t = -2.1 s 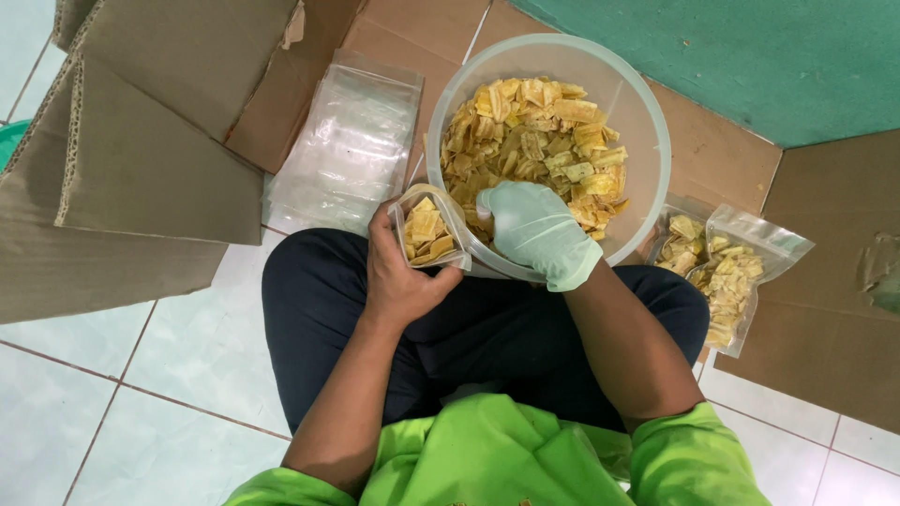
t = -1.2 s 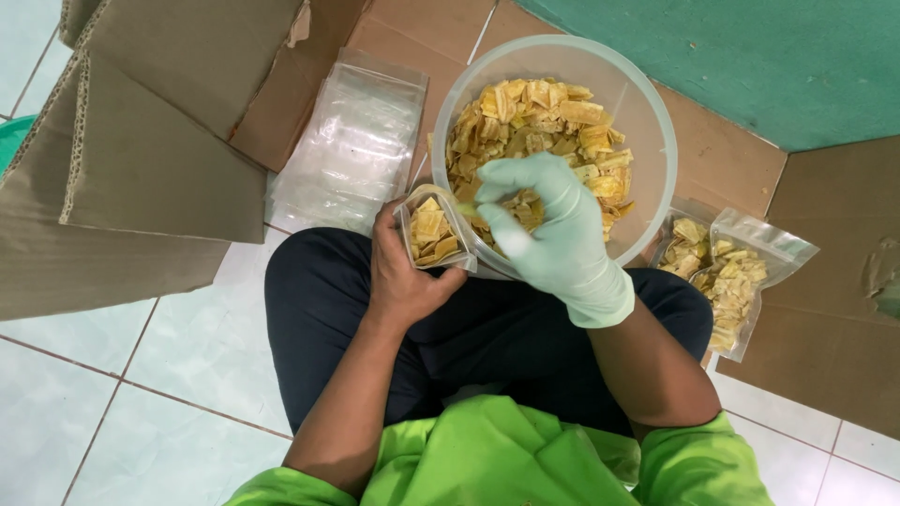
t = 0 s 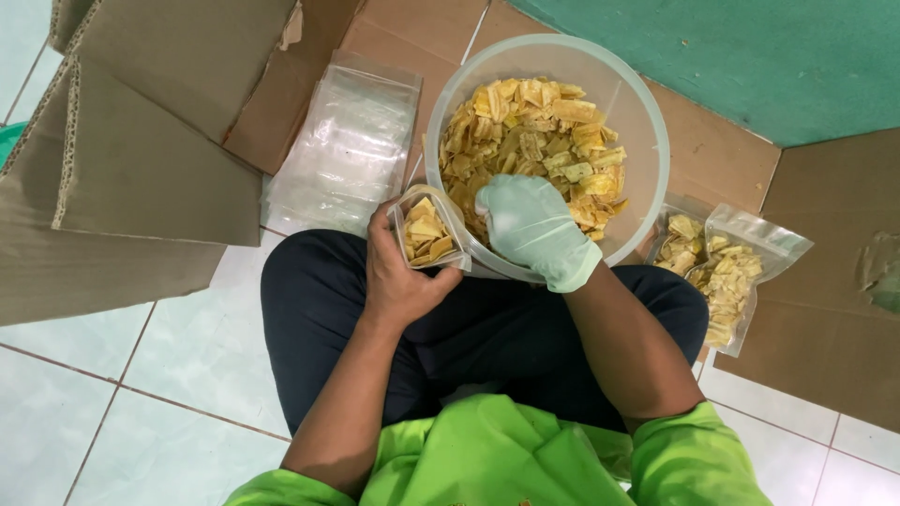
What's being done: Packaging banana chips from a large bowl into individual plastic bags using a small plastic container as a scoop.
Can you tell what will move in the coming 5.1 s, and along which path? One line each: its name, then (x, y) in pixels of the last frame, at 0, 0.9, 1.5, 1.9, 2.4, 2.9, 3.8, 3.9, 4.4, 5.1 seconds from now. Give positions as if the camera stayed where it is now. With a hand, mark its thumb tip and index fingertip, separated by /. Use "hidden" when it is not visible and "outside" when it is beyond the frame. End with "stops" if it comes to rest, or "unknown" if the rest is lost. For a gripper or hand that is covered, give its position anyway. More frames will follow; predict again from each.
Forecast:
right hand: (481, 213)/(491, 211) (492, 179)/(474, 169) (481, 228)/(463, 185) (492, 242)/(495, 229) (484, 200)/(476, 190) (483, 190)/(473, 166) (472, 194)/(454, 171) (470, 213)/(457, 173) (499, 245)/(490, 236) (477, 188)/(463, 183)

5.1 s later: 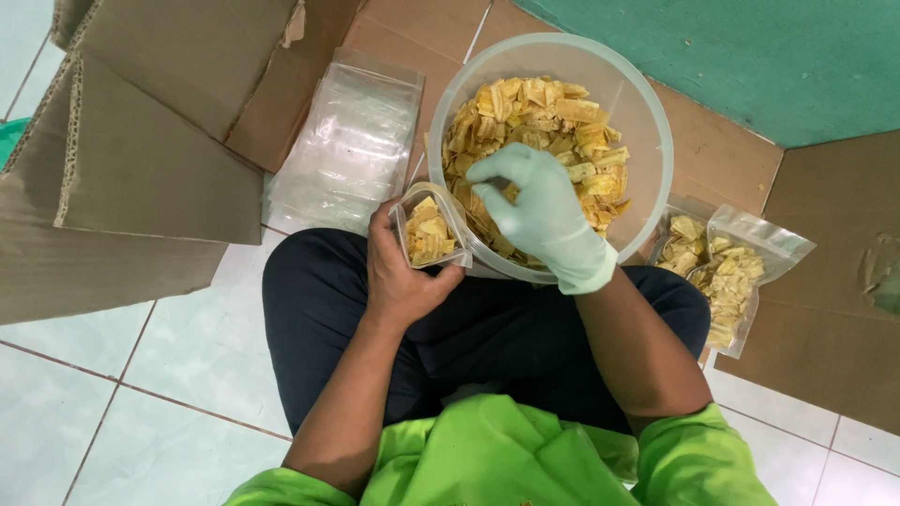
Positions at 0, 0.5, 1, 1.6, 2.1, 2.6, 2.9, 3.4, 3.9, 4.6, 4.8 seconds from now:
right hand: (482, 186)/(467, 181) (465, 223)/(466, 196) (486, 218)/(468, 172) (504, 242)/(498, 234) (500, 218)/(493, 222) (486, 204)/(489, 182) (458, 236)/(451, 193) (490, 241)/(476, 224) (484, 215)/(480, 206) (492, 199)/(467, 179) (483, 186)/(480, 147)

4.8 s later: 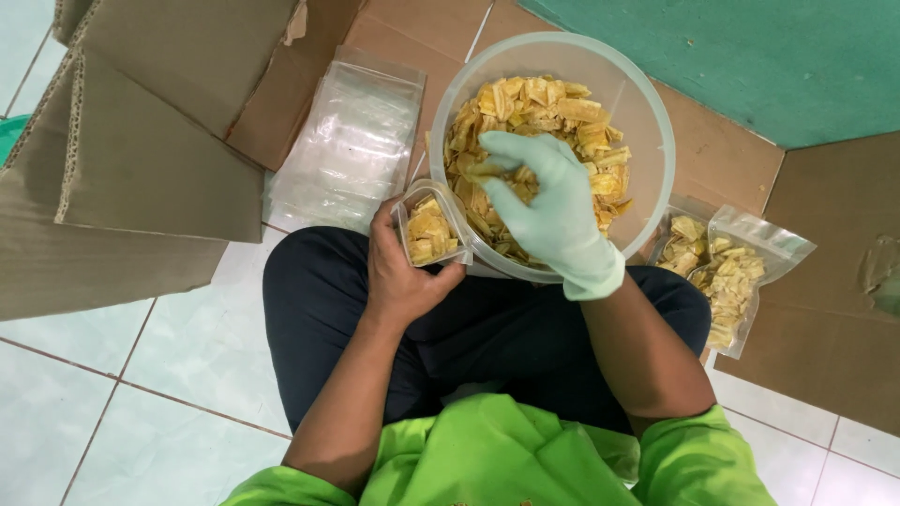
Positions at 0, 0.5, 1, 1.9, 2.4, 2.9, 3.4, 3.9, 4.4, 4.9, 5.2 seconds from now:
left hand: (463, 255)/(402, 198) (467, 253)/(400, 197) (452, 257)/(400, 199) (451, 259)/(363, 186) (456, 245)/(391, 183) (455, 253)/(386, 199) (454, 252)/(401, 200) stops
right hand: (481, 183)/(478, 145) (480, 198)/(463, 157) (501, 243)/(495, 229) (477, 188)/(471, 159) (479, 190)/(463, 158) (501, 244)/(491, 229) (495, 209)/(483, 204) (495, 184)/(498, 152) (472, 198)/(457, 167) (500, 241)/(488, 224) (492, 224)/(491, 228)

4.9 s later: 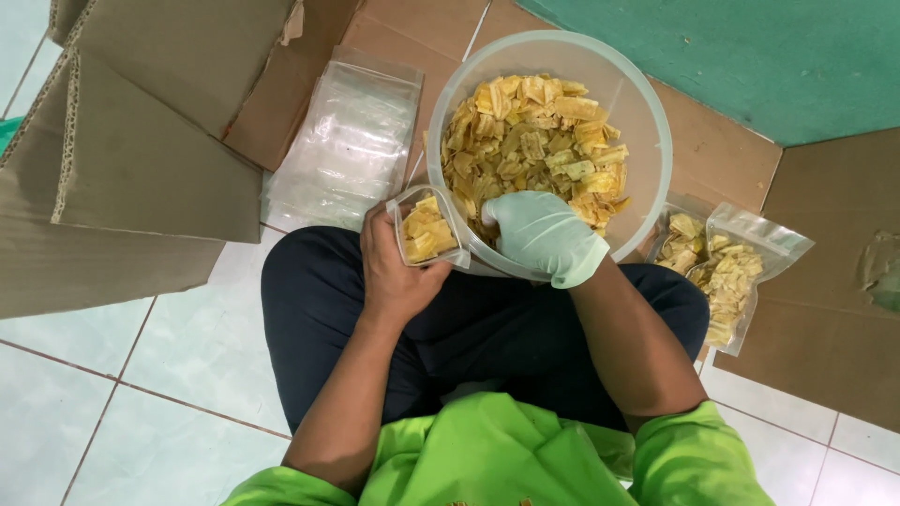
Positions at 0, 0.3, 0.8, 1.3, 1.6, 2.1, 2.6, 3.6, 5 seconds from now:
right hand: (499, 240)/(487, 223) (491, 222)/(490, 227) (475, 196)/(463, 169) (487, 215)/(472, 178) (507, 234)/(487, 218) (494, 194)/(471, 184) (458, 217)/(447, 194) (472, 191)/(464, 189) (477, 205)/(469, 203)

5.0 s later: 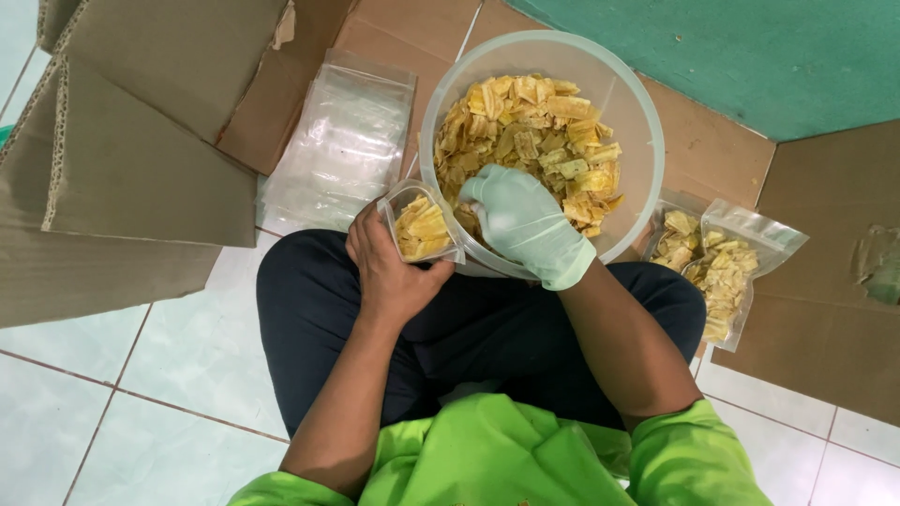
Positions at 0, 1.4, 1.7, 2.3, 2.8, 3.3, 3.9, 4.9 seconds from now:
right hand: (472, 206)/(465, 204) (485, 237)/(483, 224) (483, 217)/(482, 218) (480, 183)/(467, 171) (467, 199)/(451, 169) (485, 237)/(477, 229) (475, 209)/(470, 204) (494, 241)/(473, 218)

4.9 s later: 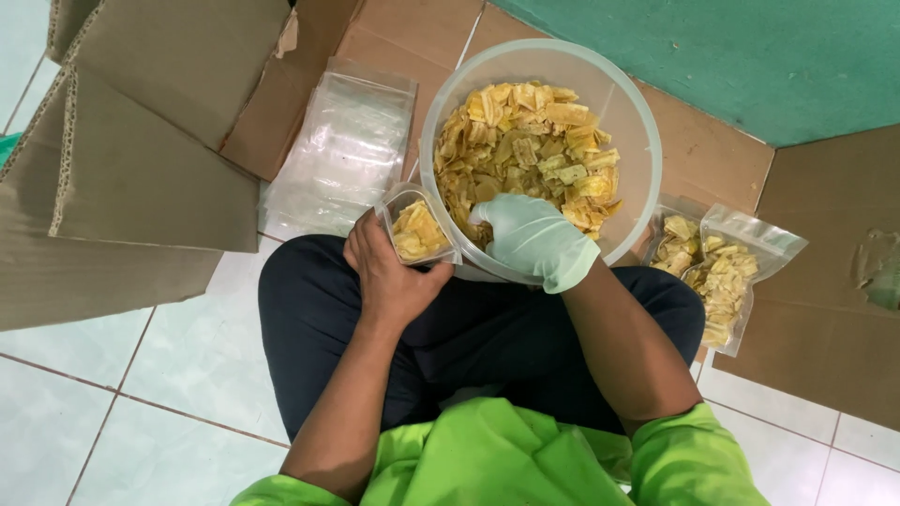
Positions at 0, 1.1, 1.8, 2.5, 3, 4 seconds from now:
right hand: (493, 245)/(472, 223) (461, 202)/(455, 178) (487, 244)/(464, 219) (488, 244)/(478, 241) (494, 241)/(488, 244) (445, 227)/(437, 192)

